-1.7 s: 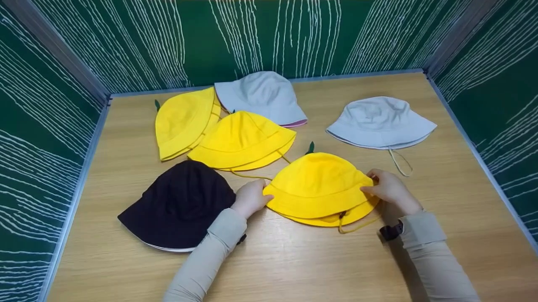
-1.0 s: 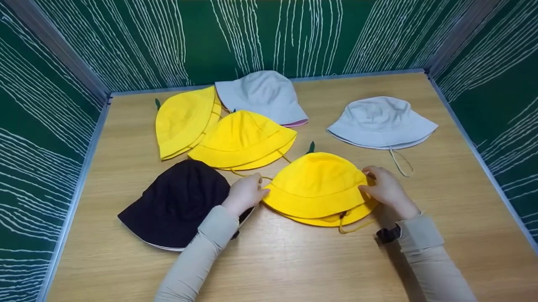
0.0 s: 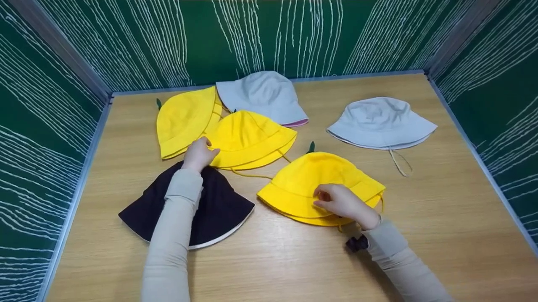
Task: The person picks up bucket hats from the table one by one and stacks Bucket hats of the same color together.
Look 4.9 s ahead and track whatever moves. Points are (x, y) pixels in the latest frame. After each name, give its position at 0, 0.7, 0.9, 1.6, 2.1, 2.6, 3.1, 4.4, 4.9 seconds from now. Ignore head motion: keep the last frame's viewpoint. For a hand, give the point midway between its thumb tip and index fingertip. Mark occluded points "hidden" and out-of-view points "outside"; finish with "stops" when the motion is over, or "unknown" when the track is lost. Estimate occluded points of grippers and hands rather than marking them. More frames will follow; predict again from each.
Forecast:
yellow bucket hat with green sprout: (245, 140) (244, 140) (245, 140) (246, 137) (248, 121) (246, 111) (232, 96) (260, 116) (296, 150)
left hand: (225, 147) (218, 149) (216, 149) (216, 136) (218, 124) (214, 116) (193, 110) (242, 120) (271, 148)
right hand: (323, 199) (322, 201) (322, 200) (322, 201) (322, 200) (323, 203) (327, 206) (334, 189) (363, 146)

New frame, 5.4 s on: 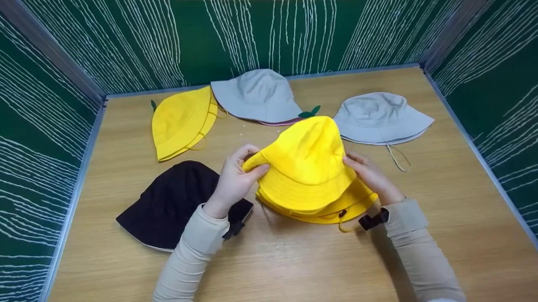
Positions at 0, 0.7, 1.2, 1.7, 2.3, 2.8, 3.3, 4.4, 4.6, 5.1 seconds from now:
yellow bucket hat with green sprout: (305, 164) (312, 167) (323, 175) (325, 181) (324, 183) stops
left hand: (279, 161) (275, 163) (280, 171) (281, 181) (282, 185) (280, 187) (278, 190) (279, 191) (279, 191) (279, 186)
right hand: (351, 154) (365, 163) (378, 167) (378, 171) (376, 171) (374, 172) (373, 174) (375, 173) (372, 173) (364, 177)

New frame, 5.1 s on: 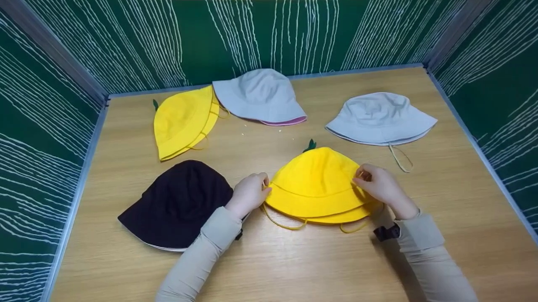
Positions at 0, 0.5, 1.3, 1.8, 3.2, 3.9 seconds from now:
left hand: (280, 187) (279, 192) (199, 146) (172, 140) (175, 145) (170, 125)
right hand: (365, 177) (341, 189) (338, 194) stops

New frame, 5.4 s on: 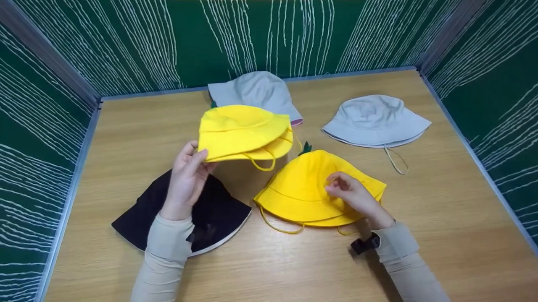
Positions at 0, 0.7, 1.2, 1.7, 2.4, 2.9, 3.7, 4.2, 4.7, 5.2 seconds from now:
yellow bucket hat with green sprout: (245, 134) (287, 167) (293, 171) (300, 173) (303, 169) (303, 168) (315, 177) (321, 182) (321, 187) (323, 187)
left hand: (219, 145) (257, 176) (253, 179) (259, 176) (272, 173) (273, 173) (284, 171) (293, 180) stops
right hand: (336, 182) (341, 160) (346, 161) (355, 160) (359, 166) (362, 158) (368, 171) (375, 174) (375, 180) (376, 179)

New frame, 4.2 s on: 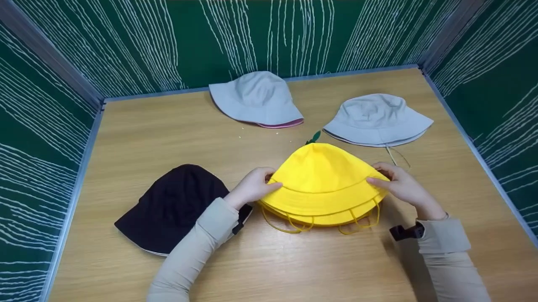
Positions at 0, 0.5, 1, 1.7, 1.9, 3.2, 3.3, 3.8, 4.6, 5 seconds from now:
left hand: (293, 180) (291, 183) (293, 184) (289, 187) (288, 187) (287, 192) (288, 193) (283, 195) (245, 213) (247, 215)
right hand: (376, 174) (376, 179) (376, 178) (373, 182) (373, 182) (375, 184) (373, 185) (358, 190) (353, 194) (350, 190)

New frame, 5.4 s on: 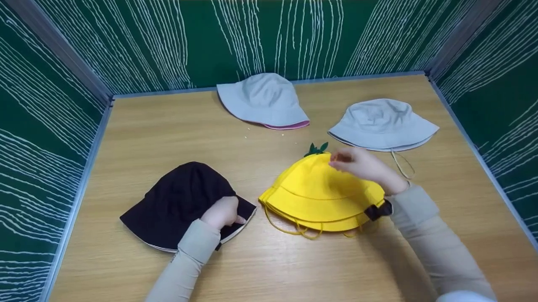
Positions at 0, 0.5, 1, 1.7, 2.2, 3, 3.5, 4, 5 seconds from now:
grey bucket hat with pink lining: (264, 101) (264, 101) (264, 101) (264, 101) (263, 101) (272, 101) (285, 100) (300, 103) (298, 132)
left hand: (253, 217) (254, 216) (255, 215) (255, 215) (255, 216) (254, 214) (255, 196) (257, 169) (261, 156)
right hand: (341, 163) (323, 114) (315, 104) (314, 116) (310, 123) (316, 108) (325, 98) (334, 91) (338, 108)

